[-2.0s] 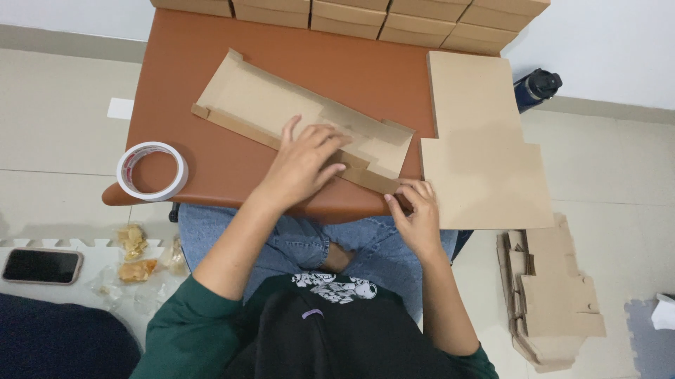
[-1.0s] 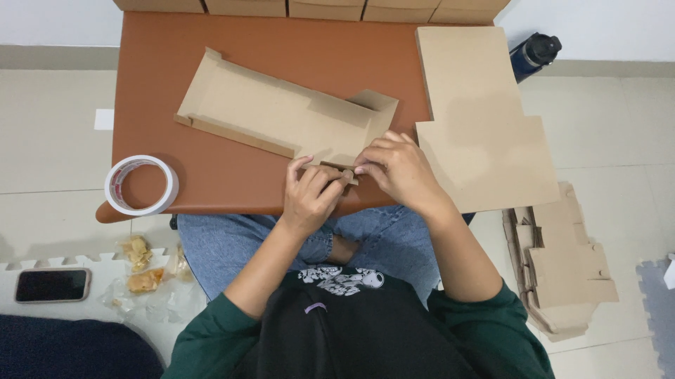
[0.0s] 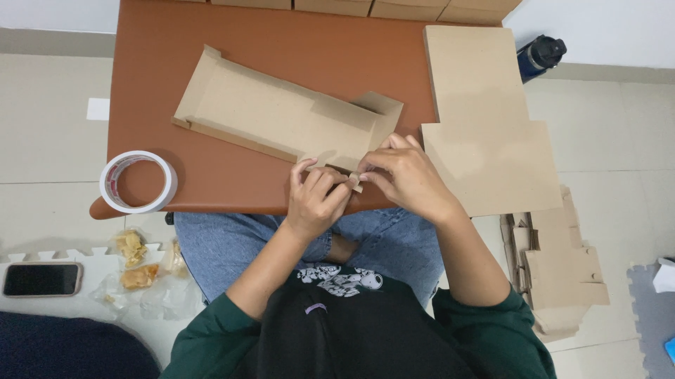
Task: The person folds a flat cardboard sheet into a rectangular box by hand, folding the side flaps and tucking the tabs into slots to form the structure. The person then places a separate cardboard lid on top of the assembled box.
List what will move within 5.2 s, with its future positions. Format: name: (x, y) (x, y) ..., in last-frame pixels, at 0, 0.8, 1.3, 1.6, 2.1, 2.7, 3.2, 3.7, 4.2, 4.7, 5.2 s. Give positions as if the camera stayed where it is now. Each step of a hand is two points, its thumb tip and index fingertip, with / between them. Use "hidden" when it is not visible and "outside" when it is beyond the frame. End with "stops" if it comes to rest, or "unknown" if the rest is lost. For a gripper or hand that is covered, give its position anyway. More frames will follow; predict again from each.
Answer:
brown cardboard box with hinged lid: (287, 114) (304, 112) (312, 112) (338, 135) (330, 141) (326, 136) (327, 134) (326, 133) (325, 133) (329, 133) (329, 124)
left hand: (353, 177)/(350, 186) (350, 187)/(358, 168) (325, 189)/(337, 193) (262, 181)/(285, 165) (308, 230)/(306, 234) (308, 199)/(305, 200) (299, 199)/(299, 200) (303, 195)/(300, 197) (301, 194)/(302, 194) (310, 216)/(301, 194) (303, 210)/(290, 200)
right hand: (365, 176)/(364, 175) (364, 172)/(365, 173) (385, 115)/(373, 127) (384, 165)/(367, 166) (348, 189)/(342, 190) (321, 211)/(323, 212) (317, 205)/(316, 209) (316, 207)/(318, 213) (315, 206)/(319, 214) (319, 197)/(318, 201) (303, 189)/(290, 184)

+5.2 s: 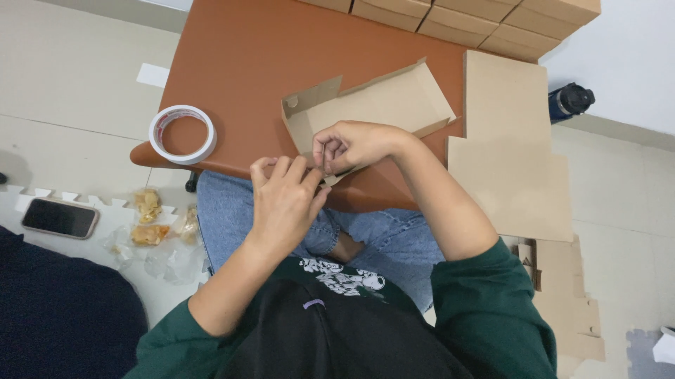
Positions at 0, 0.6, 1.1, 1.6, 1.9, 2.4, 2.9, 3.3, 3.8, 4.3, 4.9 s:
brown cardboard box with hinged lid: (367, 116) (359, 116) (353, 111) (348, 116) (352, 118) (364, 120) (363, 118) (362, 118) (364, 113) (363, 113) (359, 97)
left hand: (327, 190)/(318, 177) (335, 174)/(336, 152) (341, 164)/(339, 167) (345, 161)/(340, 167) (346, 165)/(341, 173) (344, 169)/(344, 174) (343, 170)/(343, 175) (341, 165)/(340, 174) (344, 162)/(340, 171) (350, 172)/(342, 153) (347, 154)/(343, 148)
right hand: (330, 172)/(318, 166) (390, 155)/(383, 139) (373, 149)/(374, 144) (359, 154)/(355, 151) (355, 153)/(353, 154) (355, 158)/(357, 158) (356, 158)/(358, 159) (356, 158)/(355, 161) (356, 148)/(349, 152) (356, 147)/(351, 152) (363, 164)/(356, 145)

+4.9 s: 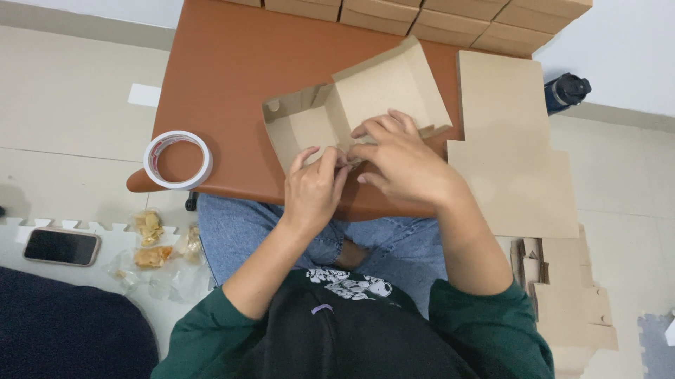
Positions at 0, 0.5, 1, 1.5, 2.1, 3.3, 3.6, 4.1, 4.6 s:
brown cardboard box with hinged lid: (353, 111) (359, 96) (356, 93) (360, 128) (339, 137) (334, 135) (329, 134) (321, 136) (322, 139)
left hand: (345, 168)/(341, 163) (295, 176)/(311, 166) (311, 168)/(329, 160) (320, 149)/(333, 123) (351, 174)/(349, 173) (354, 172)/(364, 160) (352, 185)/(354, 167) (352, 188)/(353, 169) (351, 174)/(358, 163)
right hand: (362, 178)/(354, 158) (397, 119)/(396, 127) (348, 180)/(346, 165) (380, 193)/(375, 190) (366, 179)/(368, 175) (369, 176)/(369, 189) (373, 180)/(366, 173) (360, 164)/(348, 161) (370, 166)/(356, 169)

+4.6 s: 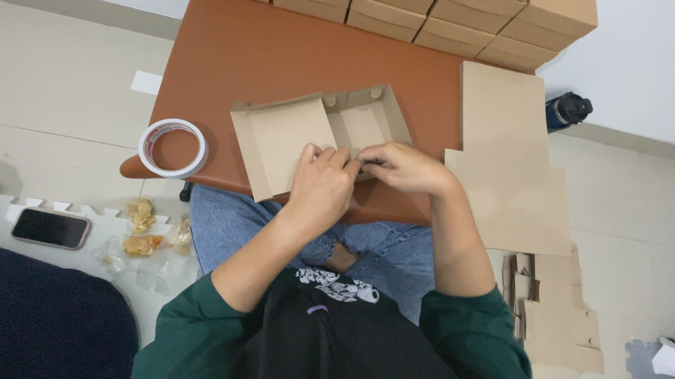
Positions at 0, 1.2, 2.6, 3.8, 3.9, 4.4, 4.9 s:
brown cardboard box with hinged lid: (322, 139) (317, 138) (327, 140) (325, 140) (327, 139) (326, 136) (328, 166)
left hand: (348, 176)/(355, 165) (265, 192)/(264, 189) (286, 185)/(284, 185) (303, 207)/(298, 183) (304, 206)/(300, 184) (304, 189)/(297, 189) (241, 167)/(271, 138)
right hand: (368, 169)/(353, 171) (302, 187)/(297, 187) (292, 195)/(294, 204) (300, 185)/(289, 178) (305, 182)/(289, 180) (306, 177)/(299, 182) (370, 225)/(371, 227)

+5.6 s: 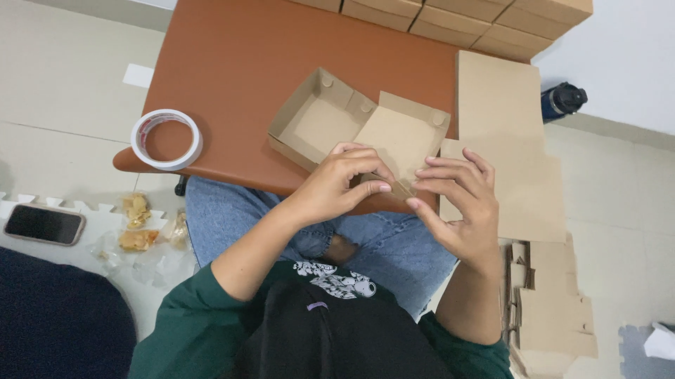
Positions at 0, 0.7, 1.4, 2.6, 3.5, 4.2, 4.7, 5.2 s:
brown cardboard box with hinged lid: (359, 133) (362, 124) (358, 127) (347, 121) (352, 84) (350, 94) (346, 131) (349, 130)
left hand: (392, 188)/(393, 187) (391, 190)/(388, 196) (389, 192)/(384, 199) (399, 181)/(393, 176) (347, 190)/(362, 169) (297, 88)/(292, 76) (291, 105)/(311, 90) (301, 160)/(311, 133)
right hand: (404, 200)/(412, 187) (408, 183)/(406, 180) (399, 187)/(394, 192) (405, 170)/(397, 173) (428, 62)/(405, 62) (394, 94)/(396, 64) (398, 134)/(387, 111) (392, 170)/(384, 141)

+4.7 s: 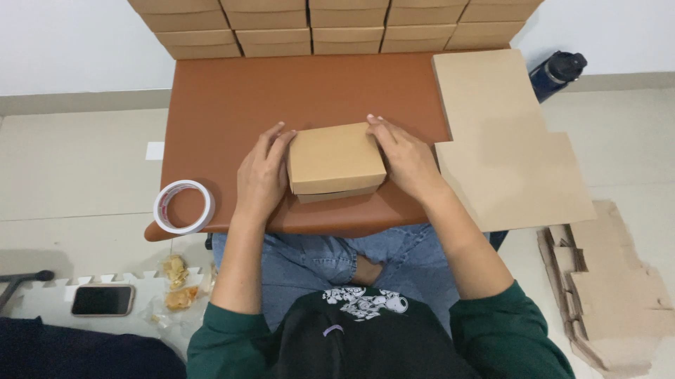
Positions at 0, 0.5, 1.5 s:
left hand: (280, 151)/(294, 134) (298, 199)/(300, 173) (296, 179)/(285, 159)
right hand: (386, 151)/(369, 134) (384, 188)/(369, 164) (367, 172)/(371, 165)

